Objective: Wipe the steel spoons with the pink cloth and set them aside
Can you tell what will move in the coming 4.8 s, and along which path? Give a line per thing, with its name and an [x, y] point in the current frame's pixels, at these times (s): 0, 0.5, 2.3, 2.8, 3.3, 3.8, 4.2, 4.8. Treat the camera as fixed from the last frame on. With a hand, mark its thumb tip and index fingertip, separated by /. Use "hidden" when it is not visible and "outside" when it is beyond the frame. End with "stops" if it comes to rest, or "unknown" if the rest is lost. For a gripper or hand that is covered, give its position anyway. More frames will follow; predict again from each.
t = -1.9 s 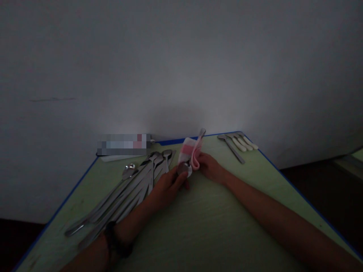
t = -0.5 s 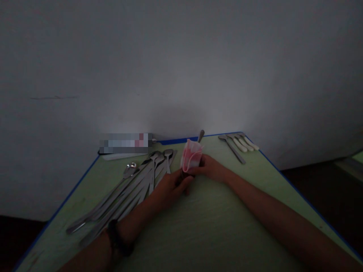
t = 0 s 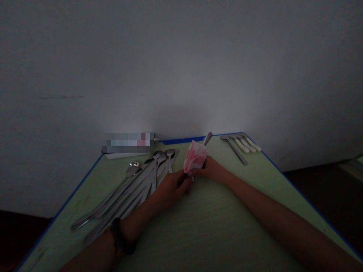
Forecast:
pink and white cloth: [195, 157] [195, 156] [210, 144] [213, 143] [215, 143] [203, 149] [204, 149] [206, 147]
round steel spoon: [197, 156] [197, 155] [199, 159] [199, 159] [193, 155] [179, 165] [172, 162] [178, 170]
left hand: [191, 179]/[190, 187] [191, 177]/[191, 186] [189, 175]/[189, 186] [189, 174]/[188, 186] [176, 163]/[184, 177] [185, 166]/[186, 158] [176, 160]/[181, 156] [181, 164]/[185, 175]
right hand: [189, 176]/[187, 171] [190, 172]/[188, 170] [205, 148]/[201, 152] unknown

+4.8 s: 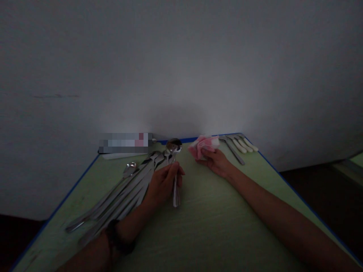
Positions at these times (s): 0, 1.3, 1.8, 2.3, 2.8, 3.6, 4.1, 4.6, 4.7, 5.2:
pink and white cloth: [204, 147] [196, 150] [192, 156] [198, 149] [193, 156] [204, 148] [202, 152] stops
round steel spoon: [175, 171] [188, 169] [187, 170] [187, 166] [186, 173] [191, 170] stops
left hand: [178, 164]/[182, 175] [189, 176]/[194, 181] [187, 176]/[190, 185] [186, 172]/[190, 183] [187, 179]/[189, 187] [188, 180]/[191, 187] [189, 179]/[192, 186] [188, 179]/[193, 187] [188, 179]/[193, 187] [188, 176]/[186, 190]
right hand: [201, 153]/[200, 149] [197, 153]/[194, 152] [194, 158]/[190, 158] [200, 149]/[196, 150] [194, 157]/[190, 158] [201, 148]/[198, 149] [199, 150]/[199, 152] [198, 152]/[196, 154] [197, 152]/[195, 154] [200, 152]/[197, 154]

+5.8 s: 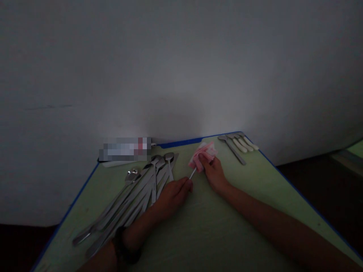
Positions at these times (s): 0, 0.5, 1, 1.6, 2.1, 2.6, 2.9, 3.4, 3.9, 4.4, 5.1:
pink and white cloth: [202, 156] [202, 156] [197, 153] [196, 153] [194, 153] [201, 148] [199, 150] [197, 151] [197, 153] stops
round steel spoon: [192, 175] [191, 175] [189, 175] [189, 176] [188, 170] [189, 165] [188, 168] [187, 169] [189, 172] [191, 171] [192, 172]
left hand: [190, 182]/[189, 195] [190, 182]/[189, 194] [190, 182]/[192, 191] [193, 183]/[194, 191] [190, 178]/[193, 184] [188, 179]/[191, 177] [187, 178]/[187, 167] [186, 179]/[189, 175] [189, 188]/[194, 189] [190, 189]/[195, 189] [191, 191]/[196, 193]
right hand: [201, 156]/[198, 160] [200, 155]/[195, 158] [195, 153]/[192, 157] [194, 153]/[190, 156] [193, 153]/[191, 160] [199, 150]/[197, 147] [199, 150]/[195, 149] [197, 157]/[196, 155] [197, 154]/[195, 152] [201, 152]/[200, 149] [201, 159]/[198, 151]

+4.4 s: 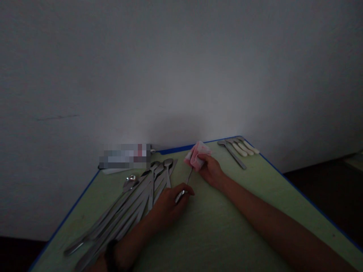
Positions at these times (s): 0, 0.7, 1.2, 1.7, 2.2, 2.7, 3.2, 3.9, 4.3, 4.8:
left hand: [187, 194]/[193, 195] [188, 197]/[194, 200] stops

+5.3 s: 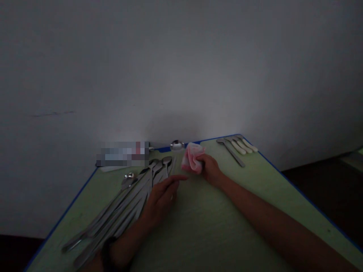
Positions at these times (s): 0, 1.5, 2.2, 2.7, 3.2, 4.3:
pink and white cloth: [193, 158] [187, 177] [188, 177] [189, 177] [189, 177] [184, 181]
round steel spoon: [173, 165] [225, 145] [231, 150] [231, 151] hidden [231, 152]
left hand: [178, 183]/[185, 180] [190, 187]/[187, 175] [190, 187]/[188, 175] [190, 187]/[188, 175] [190, 187]/[189, 176] [174, 177]/[170, 164]
right hand: [197, 158]/[195, 160] [215, 140]/[217, 146] [227, 144]/[231, 146] [226, 146]/[229, 147] unknown

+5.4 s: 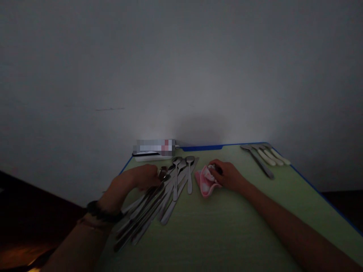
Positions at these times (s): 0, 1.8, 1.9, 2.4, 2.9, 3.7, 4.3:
pink and white cloth: [207, 181] hidden [223, 164] [215, 166] [220, 164] [219, 154] [218, 154]
round steel spoon: [153, 185] [192, 173] [195, 169] [199, 165] [197, 165] [209, 169] [208, 163]
left hand: [158, 182]/[152, 188] [194, 175]/[190, 183] [195, 172]/[191, 181] [200, 173]/[201, 174] [201, 173]/[200, 170] [203, 175]/[202, 174] [205, 177]/[205, 181]

